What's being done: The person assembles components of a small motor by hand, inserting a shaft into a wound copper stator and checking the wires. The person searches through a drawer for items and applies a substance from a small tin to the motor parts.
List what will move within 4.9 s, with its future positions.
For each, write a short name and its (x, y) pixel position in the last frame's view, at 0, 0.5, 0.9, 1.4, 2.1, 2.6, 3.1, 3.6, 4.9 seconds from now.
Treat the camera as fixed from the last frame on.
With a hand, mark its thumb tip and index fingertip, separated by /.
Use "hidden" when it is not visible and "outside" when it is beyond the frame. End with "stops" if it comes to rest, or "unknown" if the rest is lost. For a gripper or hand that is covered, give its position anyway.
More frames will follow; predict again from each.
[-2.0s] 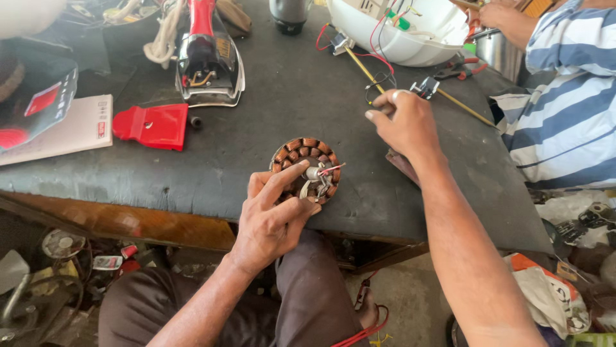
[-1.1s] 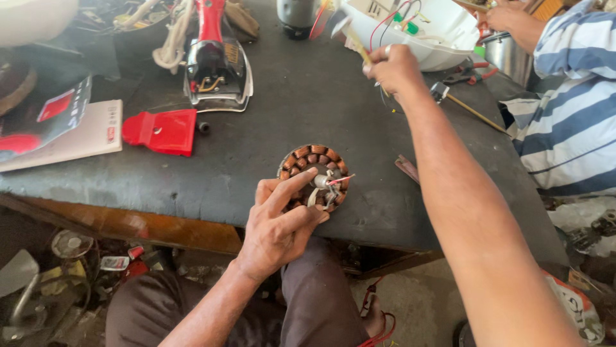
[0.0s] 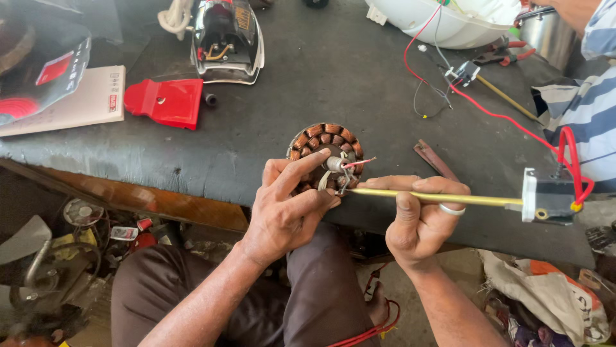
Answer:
copper-wound motor stator: (325, 159) (322, 161) (330, 166) (333, 163) (330, 162) (345, 169) (338, 165) (337, 160) (336, 158)
brass rod with black motor block and red wire: (476, 200) (458, 217) (461, 186) (450, 135) (417, 106) (417, 104) (381, 82) (459, 112) (478, 148)
left hand: (334, 203)/(331, 199) (333, 204)/(330, 197) (339, 212)/(335, 207) (339, 206)/(333, 201) (339, 202)/(336, 197) (356, 213)/(348, 209) (343, 207)/(341, 203) (344, 201)/(342, 197) (343, 200)/(343, 195)
right hand: (406, 189)/(420, 185) (381, 200)/(404, 191) (391, 186)/(413, 178) (386, 153)/(396, 147) (361, 143)/(375, 134) (376, 143)/(385, 131) (357, 133)/(357, 112) (402, 147)/(404, 124) (409, 169)/(423, 152)

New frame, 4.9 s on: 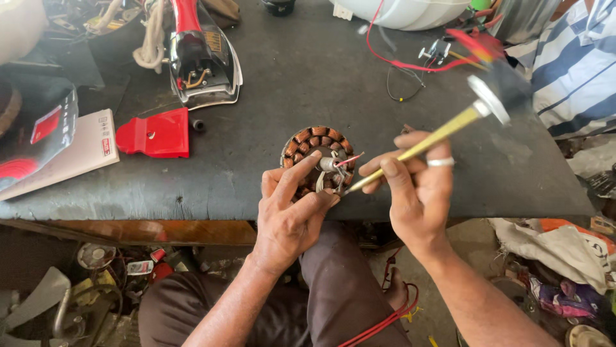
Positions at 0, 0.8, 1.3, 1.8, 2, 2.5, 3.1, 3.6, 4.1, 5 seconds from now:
brass rod with black motor block and red wire: (450, 127) (461, 179) (452, 189) (441, 238) (442, 239) (511, 105) (399, 125) stops
right hand: (389, 159)/(400, 140) (378, 183)/(406, 173) (370, 191)/(394, 177) (363, 208)/(387, 199) (366, 211)/(392, 199) (448, 123)/(472, 103) (381, 168)/(373, 150) (346, 184)/(335, 177) (339, 182)/(335, 174) (337, 177)/(352, 134)

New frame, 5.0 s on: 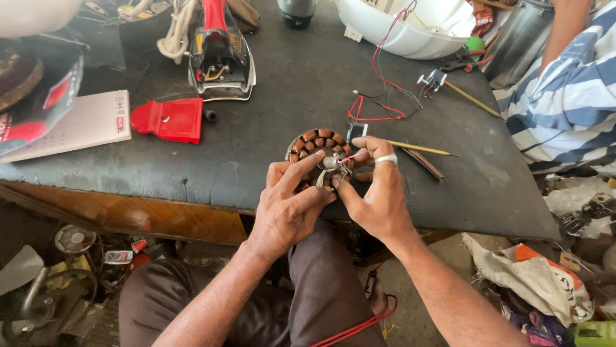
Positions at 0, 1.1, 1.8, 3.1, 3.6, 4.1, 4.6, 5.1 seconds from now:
left hand: (327, 200)/(326, 195) (326, 197)/(324, 192) (322, 191)/(321, 183) (319, 197)/(313, 170) (323, 187)/(321, 177) (322, 187)/(323, 176) (317, 189)/(323, 178) (316, 195)/(326, 179)
right hand: (337, 179)/(356, 143) (344, 173)/(363, 133) (356, 177)/(363, 138) (332, 189)/(334, 179) (334, 188)/(338, 170) (338, 186)/(342, 167) (340, 184)/(338, 176) (336, 181)/(329, 169)

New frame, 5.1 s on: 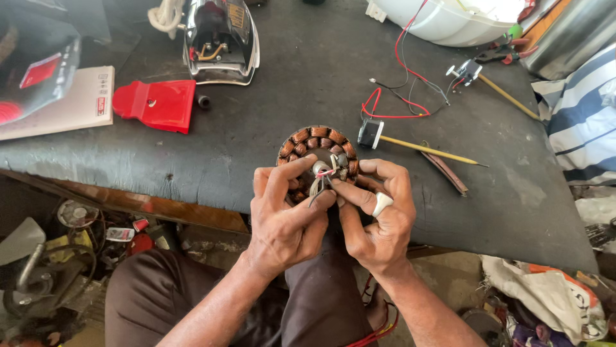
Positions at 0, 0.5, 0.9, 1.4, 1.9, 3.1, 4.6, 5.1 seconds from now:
copper-wound motor stator: (318, 164) (316, 162) (317, 163) (316, 164) (315, 165) (338, 180) stops
wooden drawer with yellow lining: hidden hidden hidden hidden hidden (343, 268) (381, 297) (381, 297)
pale folded banknotes: hidden hidden hidden hidden hidden (266, 274) (299, 322) (300, 321)
left hand: (319, 208)/(332, 193) (319, 210)/(329, 193) (321, 214)/(330, 195) (320, 208)/(330, 192) (300, 201)/(284, 185) (179, 138)/(172, 141) (299, 308)/(323, 303) (306, 308)/(329, 309)
right hand: (344, 194)/(336, 181) (345, 195)/(337, 183) (348, 192)/(340, 180) (361, 195)/(356, 181) (392, 219)/(393, 209) outside outside/(354, 318) (350, 315)/(344, 283)

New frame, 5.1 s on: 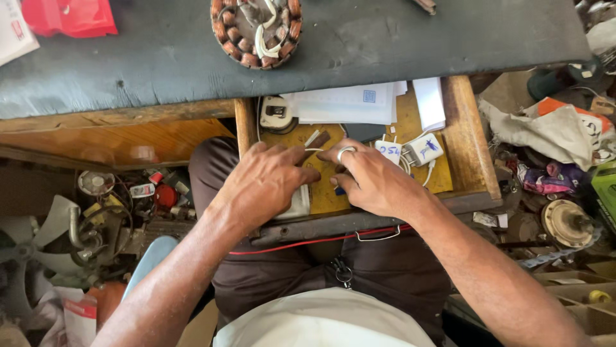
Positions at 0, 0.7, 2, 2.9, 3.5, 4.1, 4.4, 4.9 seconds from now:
wooden drawer with yellow lining: (366, 157) (366, 157) (366, 157) (366, 157) (366, 157) (366, 157) (366, 157) (357, 181)
pale folded banknotes: (295, 200) (297, 200) (297, 201) (296, 201) (295, 198) (293, 198) (294, 213) (294, 241)
left hand: (289, 181)/(313, 178) (289, 178)/(304, 175) (279, 186)/(305, 176) (276, 187)/(292, 175) (266, 190)/(296, 181) (284, 198)/(296, 165) (300, 202)/(297, 201) (301, 187)/(298, 172)
right hand: (335, 179)/(324, 154) (341, 179)/(327, 153) (342, 178)/(329, 158) (319, 201)/(328, 187) (313, 186)/(314, 176) (317, 195)/(322, 187) (355, 179)/(345, 155) (349, 255)/(362, 220)

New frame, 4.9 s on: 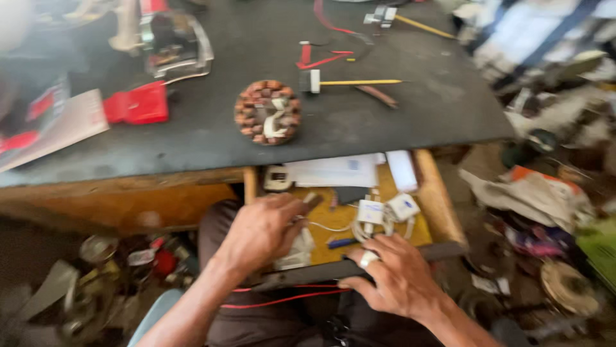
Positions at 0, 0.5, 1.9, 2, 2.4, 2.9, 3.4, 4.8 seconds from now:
wooden drawer with yellow lining: (348, 218) (352, 243) stops
stack of white papers: (334, 171) (348, 177) (355, 160) (356, 159) (357, 158) (362, 154) (360, 156) (367, 156)
flat black rectangular case: (350, 195) (350, 195) (355, 211) (356, 222) (365, 222) (365, 228) stops
left hand: (304, 222)/(302, 211) (323, 204)/(343, 185) (325, 198)/(341, 177) (327, 192)/(339, 176) (327, 181)/(336, 177) (338, 203)/(343, 167) (330, 201)/(343, 162) (327, 172)/(335, 155)
right hand: (345, 286)/(354, 254) (352, 337)/(362, 303) (349, 226)/(367, 175) (355, 229)/(362, 183) (380, 199)/(381, 185) (387, 165)/(383, 157) (389, 161)/(394, 154) (357, 197)/(334, 175)

